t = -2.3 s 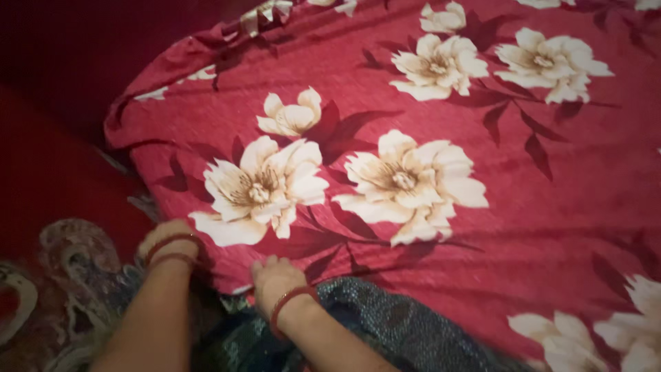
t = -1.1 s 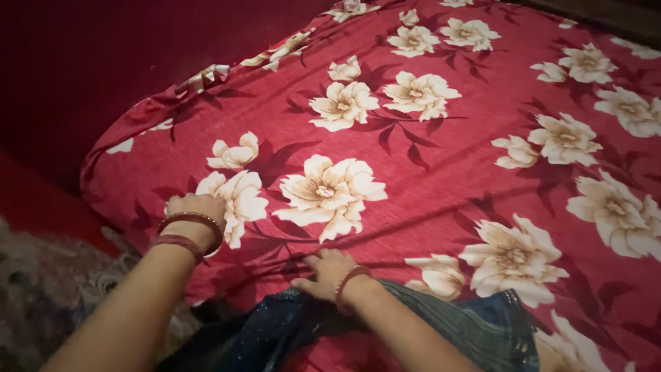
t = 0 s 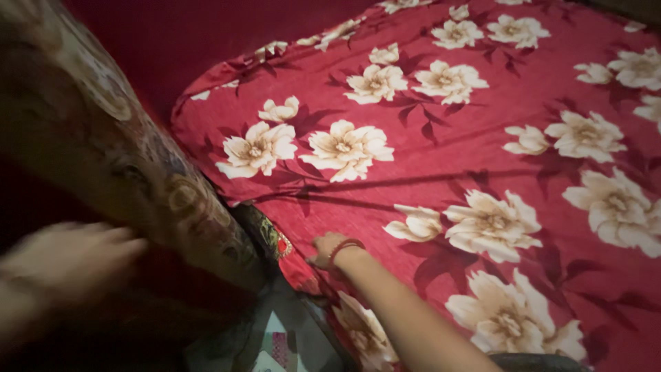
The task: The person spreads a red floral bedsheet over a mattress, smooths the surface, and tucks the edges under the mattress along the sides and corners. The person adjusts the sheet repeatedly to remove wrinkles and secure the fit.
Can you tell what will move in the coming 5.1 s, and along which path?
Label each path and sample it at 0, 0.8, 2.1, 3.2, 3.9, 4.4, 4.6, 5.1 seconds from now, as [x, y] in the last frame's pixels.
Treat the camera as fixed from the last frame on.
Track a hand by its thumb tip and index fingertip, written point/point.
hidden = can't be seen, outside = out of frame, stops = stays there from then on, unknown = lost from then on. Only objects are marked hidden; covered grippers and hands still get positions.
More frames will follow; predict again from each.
red floral bedsheet: [444, 165] [428, 197] [444, 192] [559, 263] [580, 297] [567, 275] [565, 272] [589, 271]
left hand: [172, 269]/[172, 257] [291, 251]/[303, 232] [258, 288]/[265, 285] [417, 352]/[414, 344] outside/[443, 370] outside outside outside
right hand: [308, 262]/[316, 244] [324, 277]/[328, 274] [323, 300]/[323, 294] outside outside outside outside outside

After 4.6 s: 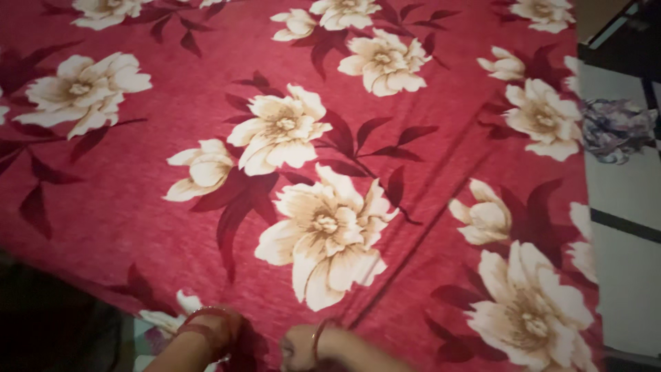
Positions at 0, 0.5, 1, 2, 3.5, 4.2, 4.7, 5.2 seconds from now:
red floral bedsheet: [320, 155] [318, 147] [317, 151] [318, 155] outside stops
left hand: [233, 340]/[231, 337] [299, 289]/[292, 287] [333, 315]/[327, 308] [334, 349]/[335, 324] [328, 276]/[322, 261] [418, 119]/[405, 100] [439, 112]/[416, 96] [375, 116]/[359, 100]
right hand: [292, 367]/[293, 367] [383, 324]/[391, 308] [422, 356]/[417, 338] outside/[481, 357] [473, 350]/[470, 340] [618, 209]/[604, 200] [595, 146]/[564, 133] [550, 119]/[519, 105]

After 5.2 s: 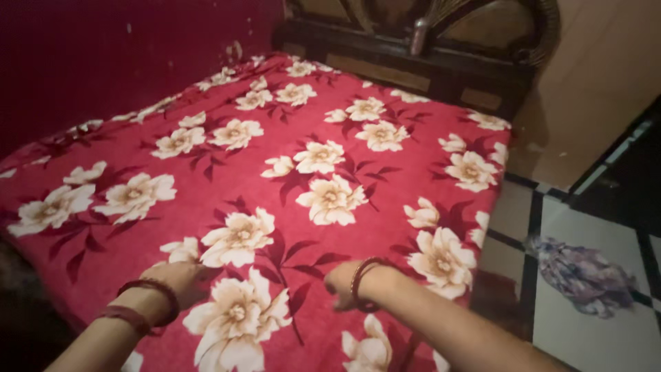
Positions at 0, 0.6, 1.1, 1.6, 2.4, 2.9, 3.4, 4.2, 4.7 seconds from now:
red floral bedsheet: [268, 181] [268, 181] [268, 181] [268, 181] [280, 191] [293, 203] [298, 233] [319, 249] [314, 266]
left hand: [206, 293]/[210, 276] [161, 341]/[156, 323] outside outside outside outside outside outside outside
right hand: [338, 309]/[334, 290] [333, 280]/[318, 267] [302, 287]/[302, 280] [323, 280]/[318, 274] [348, 315]/[336, 312] [341, 348]/[338, 347] outside outside outside

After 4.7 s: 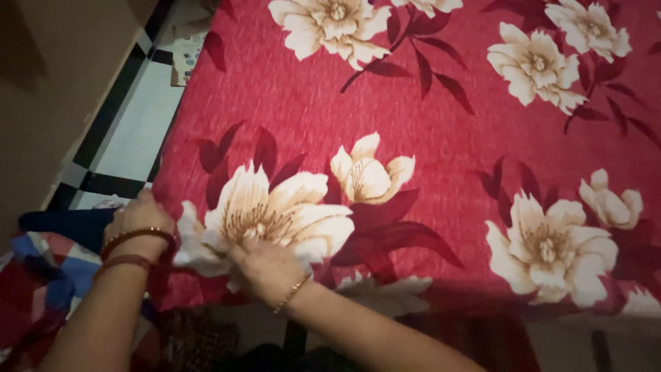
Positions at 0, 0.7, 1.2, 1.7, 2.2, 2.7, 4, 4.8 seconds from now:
red floral bedsheet: [413, 145] [403, 151] [395, 163] [393, 174] [411, 181] [408, 173] [492, 186] [514, 191]
left hand: [161, 213]/[148, 202] [124, 207]/[111, 214] [111, 221]/[104, 217] [114, 212]/[103, 215] [166, 210]/[167, 184] [359, 256]/[356, 234] [389, 316]/[389, 313] [503, 311]/[490, 303]
right hand: [242, 273]/[228, 247] [248, 257]/[248, 248] [219, 277]/[216, 256] [221, 262]/[218, 257] [222, 301]/[212, 280] [424, 249]/[435, 235] [467, 342]/[461, 335] [598, 344]/[597, 326]

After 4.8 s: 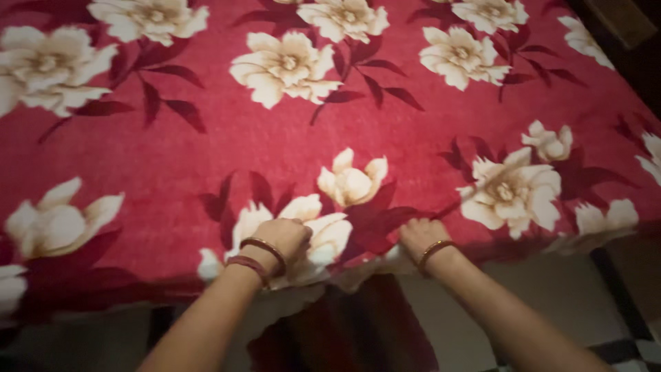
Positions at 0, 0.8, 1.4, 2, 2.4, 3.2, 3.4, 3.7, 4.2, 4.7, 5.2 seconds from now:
red floral bedsheet: [315, 134] [371, 125] [367, 122] [401, 133] [422, 145] [453, 99] [454, 96] [459, 105] [473, 99] [506, 105] [495, 103]
left hand: [307, 244]/[301, 242] [364, 266]/[364, 263] [388, 223]/[378, 219] [430, 225]/[422, 216] [444, 232]/[436, 225] [531, 172]/[526, 161] [520, 174]/[510, 172] [517, 196]/[505, 195] [523, 197]/[509, 194] [516, 197]/[495, 191] [511, 198]/[485, 186]
right hand: [411, 248]/[408, 234] [412, 267]/[410, 265] [462, 231]/[461, 231] [509, 239]/[507, 236] [512, 278]/[509, 276] [576, 197]/[574, 196] [594, 211]/[591, 212] [610, 247]/[601, 244] [646, 214]/[649, 208] outside [633, 230]/[628, 233]

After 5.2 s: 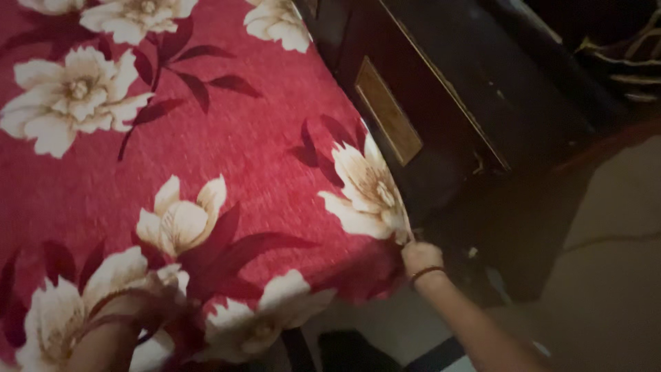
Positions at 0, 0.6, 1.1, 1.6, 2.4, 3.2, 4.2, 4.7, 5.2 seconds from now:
red floral bedsheet: [181, 170] [172, 169] [171, 148] [180, 139] [199, 141] [208, 137] [194, 106] [152, 100] [131, 61]
left hand: [194, 310]/[177, 294] [189, 271]/[178, 272] [215, 246]/[217, 220] [210, 248]/[214, 240] [363, 205]/[348, 211] [332, 176]/[336, 178] [316, 139]/[331, 165] [280, 141]/[292, 164] [236, 143]/[229, 146]
right hand: [414, 252]/[414, 254] [394, 237]/[392, 235] [287, 218]/[292, 182] [397, 220]/[397, 213] [375, 237]/[368, 227] [372, 180]/[362, 192] [347, 210]/[353, 215] [346, 199]/[347, 194] [295, 183]/[300, 160]

